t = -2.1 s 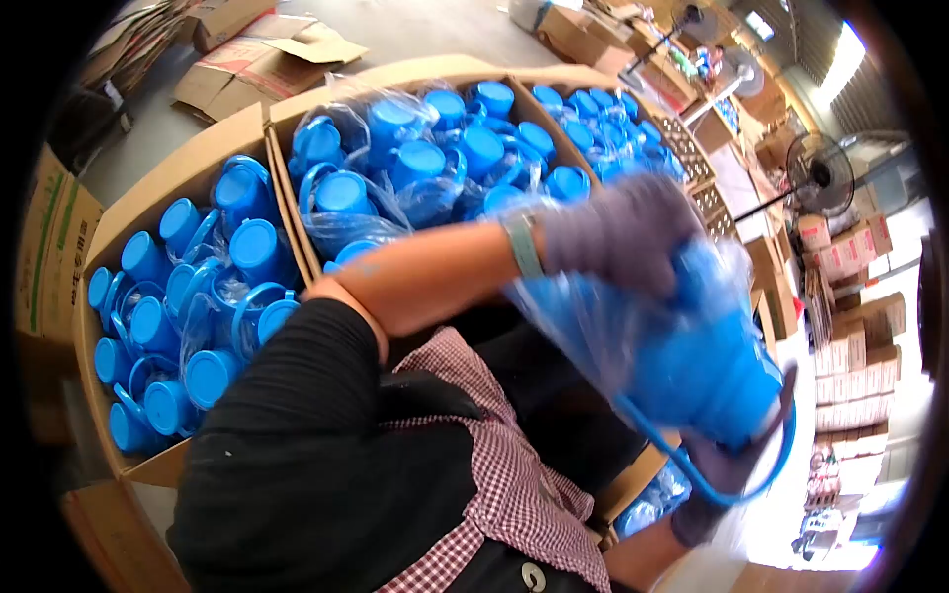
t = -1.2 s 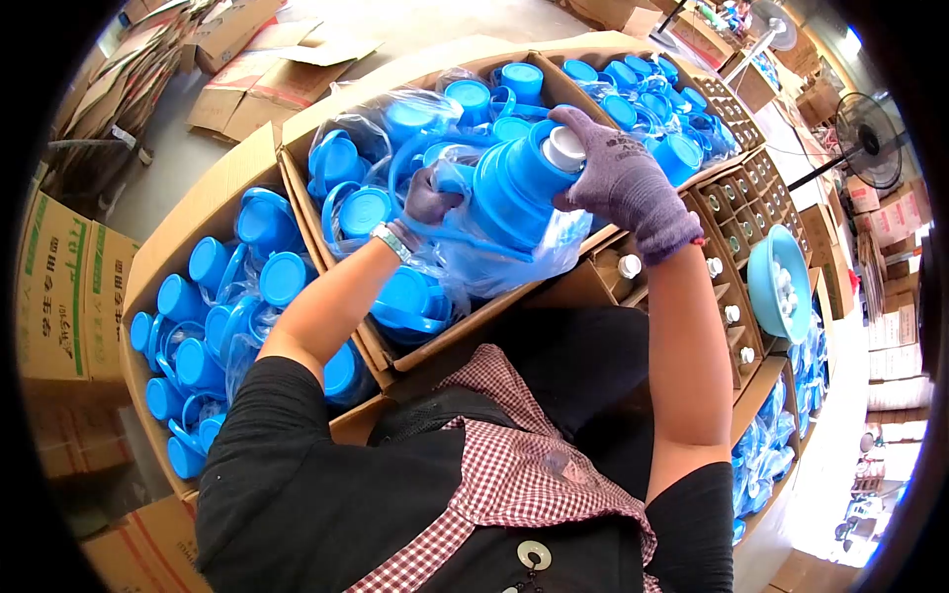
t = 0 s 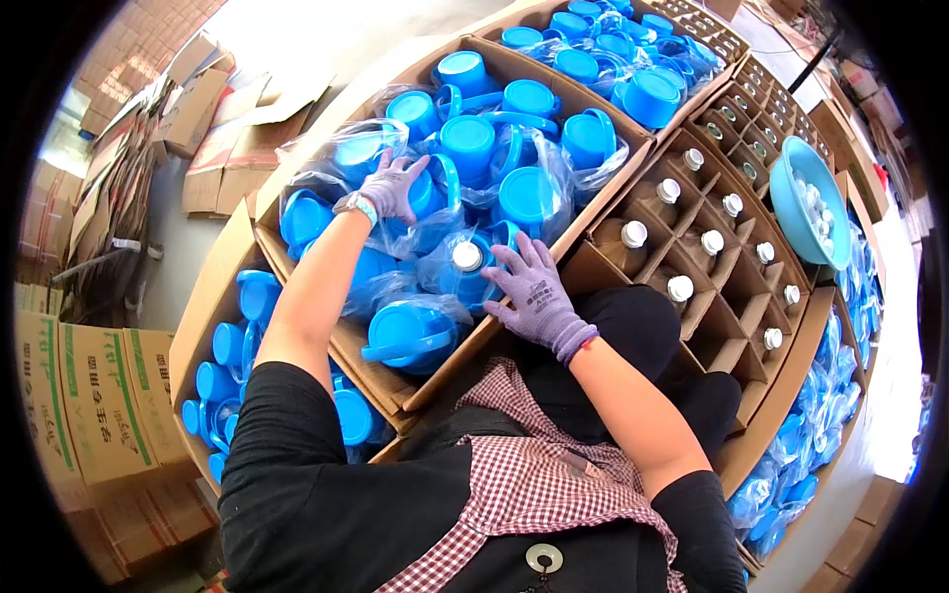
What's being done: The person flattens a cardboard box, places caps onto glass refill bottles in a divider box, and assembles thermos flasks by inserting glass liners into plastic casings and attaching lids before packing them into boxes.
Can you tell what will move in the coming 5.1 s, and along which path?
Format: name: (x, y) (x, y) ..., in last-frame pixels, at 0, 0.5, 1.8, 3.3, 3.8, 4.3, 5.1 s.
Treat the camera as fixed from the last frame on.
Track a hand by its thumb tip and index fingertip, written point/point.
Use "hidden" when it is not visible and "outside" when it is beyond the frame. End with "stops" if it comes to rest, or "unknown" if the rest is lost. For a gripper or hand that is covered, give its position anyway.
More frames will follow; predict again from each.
blue thermos cup lid: (417, 193) (479, 253) hidden (483, 250) stops
blue thermos casing with handle and plastic bag: (427, 234) (427, 234) hidden (758, 399) (749, 417) (745, 423) (762, 407)
blue thermos shoulder top with spout: hidden (415, 202) hidden (793, 331) (792, 337) (794, 339) (806, 313)
left hand: (411, 225)/(424, 157) (475, 288)/(486, 218) unknown
right hand: (489, 305)/(488, 272) (511, 278)/(508, 272) outside/(867, 510) (794, 407)/(792, 370) (789, 387)/(770, 362) (794, 386)/(768, 353) (825, 338)/(823, 306)

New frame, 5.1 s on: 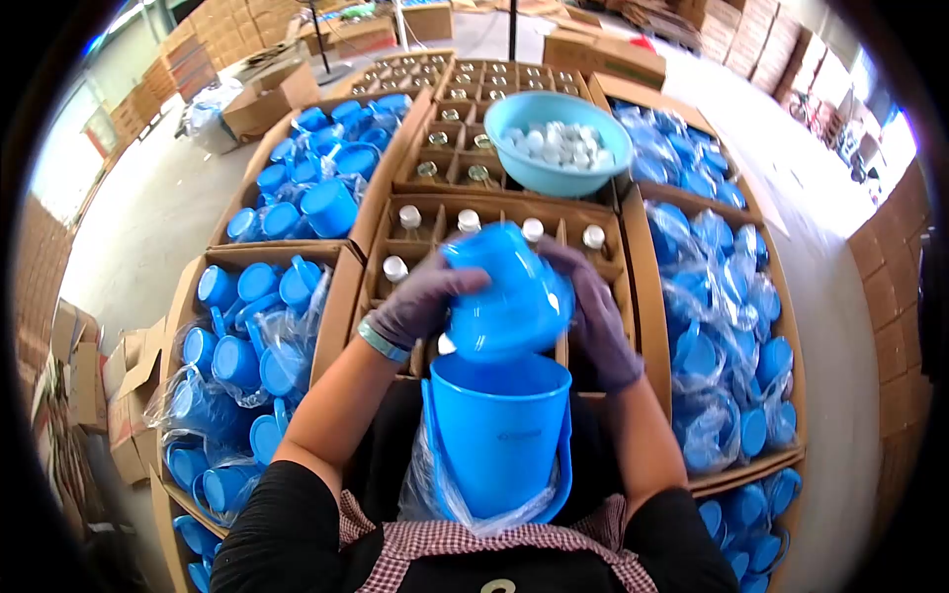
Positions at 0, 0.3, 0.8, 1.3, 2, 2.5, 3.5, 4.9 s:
blue thermos casing with handle and plastic bag: (500, 437) (500, 437) (500, 437) (500, 437) (500, 437) (498, 450) (492, 493) outside
blue thermos shoulder top with spout: (504, 294) (420, 288) (417, 267) (347, 376) (505, 333) (502, 342) (511, 330) (497, 592)
silvered glass liner with white cap: (590, 304) (589, 303) (607, 175) (513, 276) hidden hidden (520, 277) hidden
left hand: (470, 273)/(502, 246) (370, 266)/(418, 251) (352, 200)/(449, 198) (306, 307)/(397, 332) (477, 277)/(530, 279) (471, 318)/(515, 287) (490, 303)/(528, 314) outside/(421, 505)
right hand: (575, 281)/(557, 247) (583, 306)/(600, 282) (705, 24)/outside (525, 120)/(522, 114) (584, 307)/(594, 304) (504, 304)/(519, 253) (470, 450)/(470, 383) outside/(437, 572)

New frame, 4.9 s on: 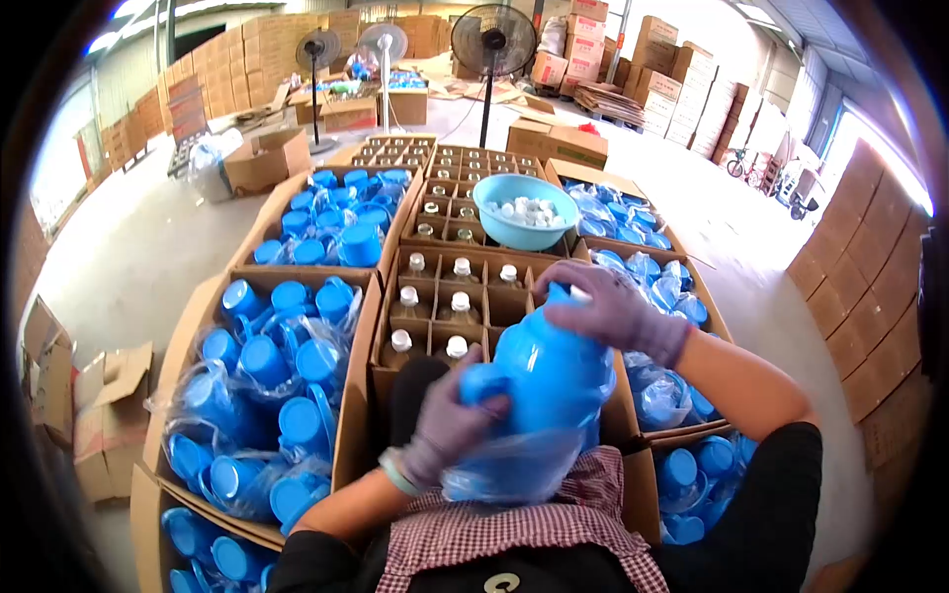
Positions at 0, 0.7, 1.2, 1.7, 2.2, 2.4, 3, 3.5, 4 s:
blue thermos casing with handle and plastic bag: (526, 423) (475, 429) (477, 431) (474, 431) (499, 425) (558, 417) (521, 366) (506, 346) (505, 349)
blue thermos shoulder top with spout: (560, 341) (531, 396) (539, 388) (540, 398) (570, 392) (590, 358) (416, 274) (386, 252) (405, 243)
silvered glass liner with white cap: hidden hidden hidden hidden (618, 361) (618, 315) hidden hidden hidden
left hand: (511, 411)/(496, 352) (466, 407)/(501, 342) (481, 421)/(505, 348) (479, 420)/(503, 349) (525, 472)/(489, 380) (528, 421)/(486, 349) (368, 355)/(401, 329) (365, 340)/(409, 311) (379, 344)/(425, 312)
right hand: (556, 339)/(539, 300) (559, 386)/(521, 351) (566, 398)/(528, 351) (556, 398)/(529, 347) (573, 382)/(587, 286) (598, 356)/(619, 266) (602, 403)/(612, 388) (569, 422)/(563, 408) (566, 412)/(558, 400)

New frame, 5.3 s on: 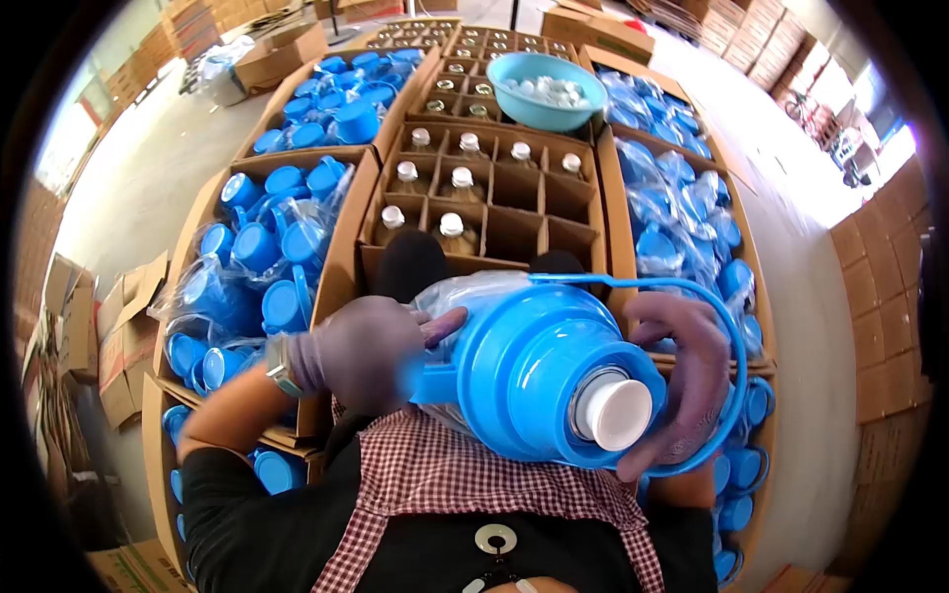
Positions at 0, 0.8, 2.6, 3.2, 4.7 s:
blue thermos casing with handle and plastic bag: (472, 356) (346, 226) (251, 327) stops
blue thermos shoulder top with spout: (560, 382) hidden (228, 294) (228, 294) hidden
silvered glass liner with white cap: (611, 411) hidden (222, 287) (222, 287) hidden
blue thermos cup lid: (184, 353) (184, 353) (189, 346) (195, 350) (238, 295)
blue thermos casing in plastic bag: hidden (209, 368) (209, 368) (209, 368) (182, 349)
left hand: (413, 386)/(453, 301) (334, 455)/(354, 459) (181, 344)/(171, 337) (192, 366)/(172, 332) (159, 317)/(159, 316)
right hand: (592, 479)/(654, 300) (514, 262)/(596, 95) (189, 372)/(173, 367) (256, 351)/(222, 351) (491, 303)/(466, 272)

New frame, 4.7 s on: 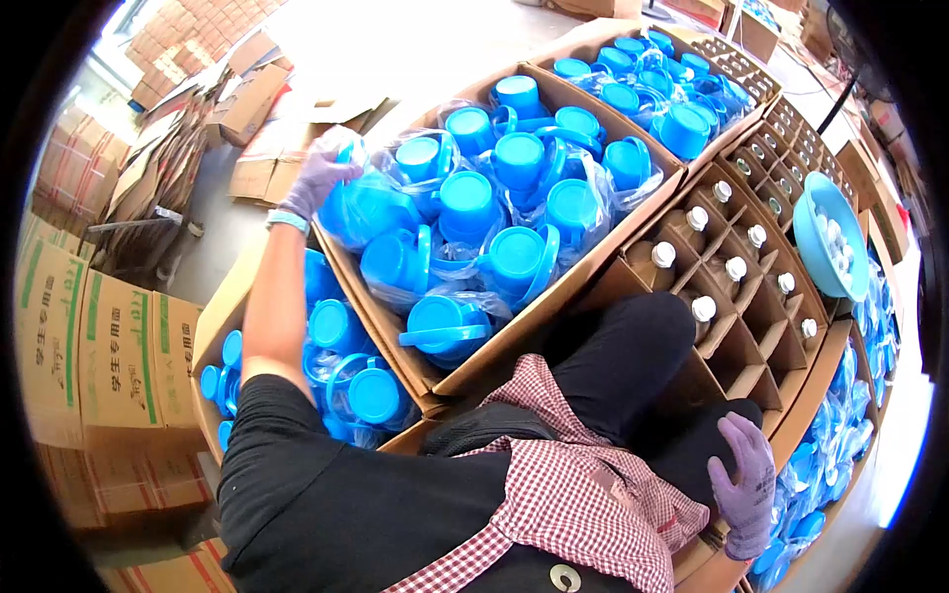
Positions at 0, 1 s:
blue thermos casing in plastic bag: (363, 208) (719, 406)
left hand: (362, 169)/(361, 165) (654, 530)/(709, 452)
right hand: (716, 466)/(725, 427) (779, 422)/(787, 402)

